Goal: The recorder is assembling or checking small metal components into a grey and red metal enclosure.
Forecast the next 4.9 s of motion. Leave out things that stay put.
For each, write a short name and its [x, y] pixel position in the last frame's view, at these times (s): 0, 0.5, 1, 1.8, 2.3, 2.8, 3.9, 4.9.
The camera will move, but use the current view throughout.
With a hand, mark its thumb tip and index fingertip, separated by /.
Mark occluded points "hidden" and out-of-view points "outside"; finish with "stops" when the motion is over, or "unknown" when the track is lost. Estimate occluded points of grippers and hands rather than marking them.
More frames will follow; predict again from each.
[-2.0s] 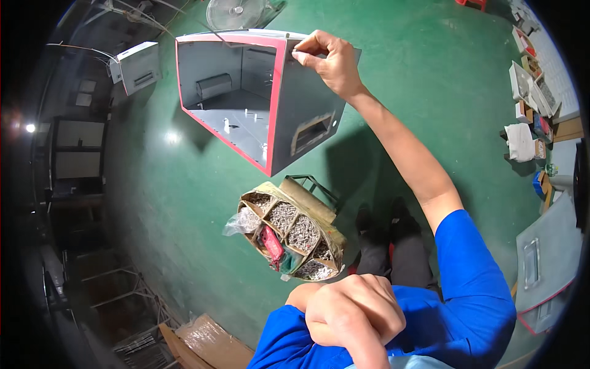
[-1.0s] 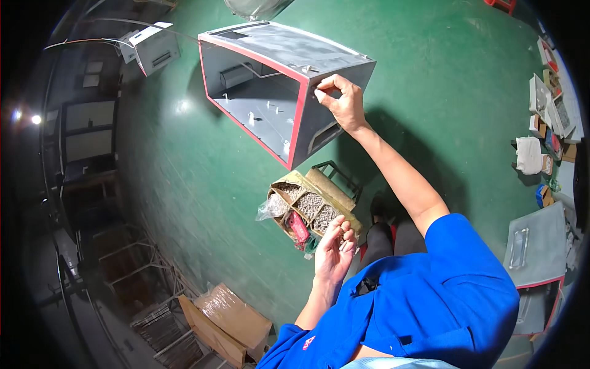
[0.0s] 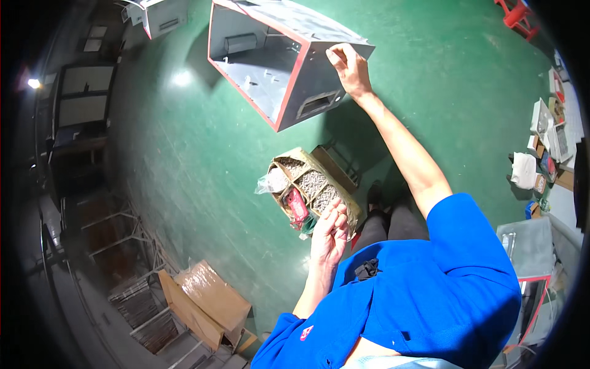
handful of small plugs: [336, 227] hidden hidden hidden [453, 216] [438, 218] [428, 206] [430, 208]
grey enclosure with red rim: [527, 272] [527, 272] [527, 272] [527, 272] [527, 272] [503, 240] [494, 228] [502, 223]
left hand: [332, 211]/[337, 198] [374, 191]/[387, 189] [425, 195]/[432, 204] [468, 198]/[475, 210] [464, 210]/[471, 211] [450, 211]/[462, 208] [440, 187]/[451, 195] [439, 190]/[451, 198]
right hand: [331, 52]/[334, 53] [378, 219]/[390, 207] [410, 212]/[421, 207] [454, 225]/[461, 233] [503, 244]/[509, 242] [541, 198]/[539, 189] [496, 183]/[504, 188] [474, 230]/[479, 233]

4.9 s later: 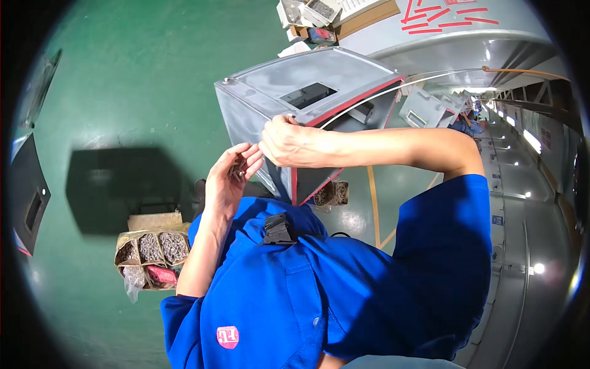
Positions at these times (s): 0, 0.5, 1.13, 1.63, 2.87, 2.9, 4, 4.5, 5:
handful of small plugs: [239, 170] [196, 171] [174, 220] [175, 231] [224, 260] [224, 258] hidden hidden hidden
grey enclosure with red rim: [304, 115] [238, 145] [211, 159] [224, 156] [250, 153] [212, 143] stops
left hand: [230, 152]/[246, 146] [174, 162]/[190, 140] [153, 205]/[164, 187] [153, 220]/[162, 201] [207, 260]/[206, 243] [209, 256]/[210, 239] [249, 238]/[261, 234] [258, 250]/[264, 246] [283, 216]/[288, 214]
right hand: [287, 144]/[292, 141] [209, 162]/[200, 154] [201, 188]/[203, 176] [192, 191]/[195, 179] [190, 227]/[182, 210] [205, 232]/[198, 214] [263, 256]/[265, 253] [272, 259]/[274, 257] [297, 218]/[298, 213]

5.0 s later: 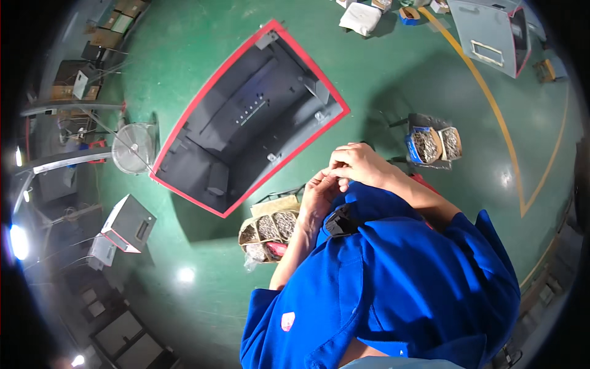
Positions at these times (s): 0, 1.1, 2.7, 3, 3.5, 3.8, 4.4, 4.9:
handful of small plugs: hidden [343, 136] [359, 132] [362, 130] [359, 122] [355, 120] [365, 104] [376, 98]
grey enclosure with red rim: [490, 35] [490, 35] [500, 35] [501, 33] [507, 36] [509, 33] [510, 16] [510, 16]
left hand: [331, 174]/[339, 171] [335, 125]/[345, 127] [359, 112]/[371, 122] [361, 110]/[374, 120] [358, 102]/[371, 111] [356, 100]/[366, 108] [362, 85]/[375, 90] [377, 74]/[388, 76]
right hand: [335, 172]/[338, 167] [351, 119]/[351, 120] [474, 31]/[473, 33] [472, 27]/[471, 29] [469, 26]/[466, 24] [468, 29]/[465, 28] [400, 42]/[399, 46] [400, 62]/[400, 62]

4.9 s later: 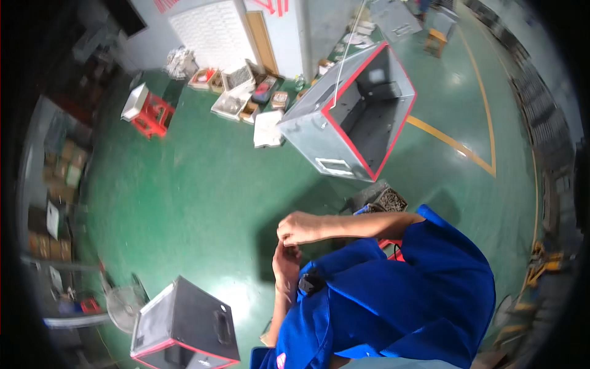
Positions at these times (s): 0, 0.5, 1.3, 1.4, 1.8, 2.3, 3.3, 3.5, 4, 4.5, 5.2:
grey enclosure with red rim: [350, 115] [334, 138] [345, 129] [345, 127] [350, 130] [333, 149] [333, 149] [333, 149] [333, 149] [333, 149] [290, 190]
left hand: [282, 242]/[289, 240] [290, 245]/[294, 235] [288, 249]/[292, 239] [288, 250]/[292, 241] [292, 260]/[293, 249] [303, 253]/[308, 244] [309, 268]/[306, 267] [302, 271]/[301, 269] [301, 275]/[304, 268] [304, 269]/[310, 263] [289, 266]/[296, 266]
right hand: [287, 240]/[288, 238] [290, 128]/[288, 124] [284, 128]/[285, 126] [284, 129]/[285, 127] [282, 132]/[284, 128] [303, 246]/[303, 241] [302, 272]/[296, 269] [300, 277]/[294, 274] [302, 277]/[296, 275] [316, 268]/[313, 267] [360, 186]/[359, 186]

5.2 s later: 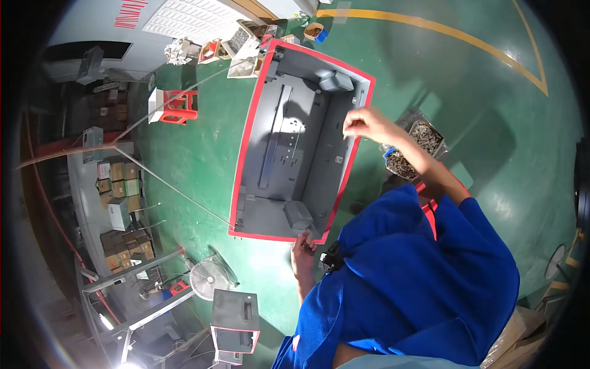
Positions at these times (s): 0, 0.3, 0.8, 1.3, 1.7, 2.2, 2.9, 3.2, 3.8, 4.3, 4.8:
handful of small plugs: hidden hidden hidden hidden [338, 182] [343, 179] [356, 195] hidden hidden hidden hidden
grey enclosure with red rim: [300, 143] [291, 153] [292, 169] [314, 160] [329, 156] [304, 169] [283, 206] [283, 206] [283, 206] [278, 209] [273, 229]
left hand: [299, 234]/[308, 232] [290, 237]/[299, 236] [280, 242]/[288, 241] [296, 215]/[296, 209] [332, 179]/[334, 166] [338, 177]/[338, 164] [348, 192]/[356, 177] [348, 190]/[356, 176] [330, 197]/[337, 186] [314, 187]/[312, 178] [294, 195]/[297, 192]
right hand: [348, 131]/[348, 130] [336, 83]/[337, 84] [326, 63]/[326, 60] [340, 75]/[341, 74] [356, 94]/[357, 93] [332, 122]/[336, 118] [360, 187]/[356, 185] [360, 189]/[355, 188] [279, 128]/[277, 124] [258, 158]/[257, 154] [254, 169]/[249, 167]

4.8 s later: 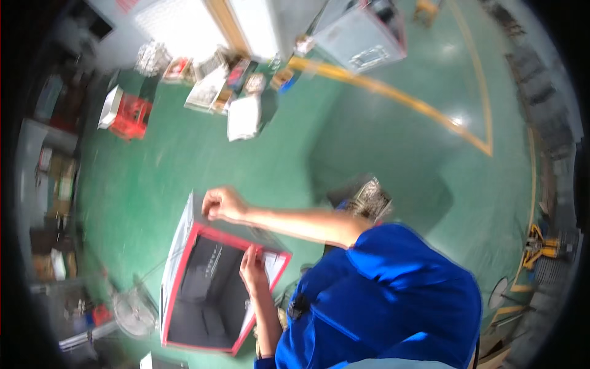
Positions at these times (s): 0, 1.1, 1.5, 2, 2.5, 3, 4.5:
grey enclosure with red rim: [219, 281] [206, 258] [208, 265] [199, 283] [199, 299] [193, 315] [193, 315]
left hand: [251, 250]/[255, 247] [256, 252]/[259, 256] [248, 267]/[252, 264] [280, 283]/[280, 277] [283, 294]/[281, 290] [288, 301]/[290, 299] [301, 293]/[303, 292]
right hand: [212, 214]/[207, 211] [214, 218]/[216, 213] [237, 196]/[235, 198] [354, 204]/[359, 201] [307, 210]/[308, 210] [308, 213]/[310, 212] [330, 218]/[328, 215]

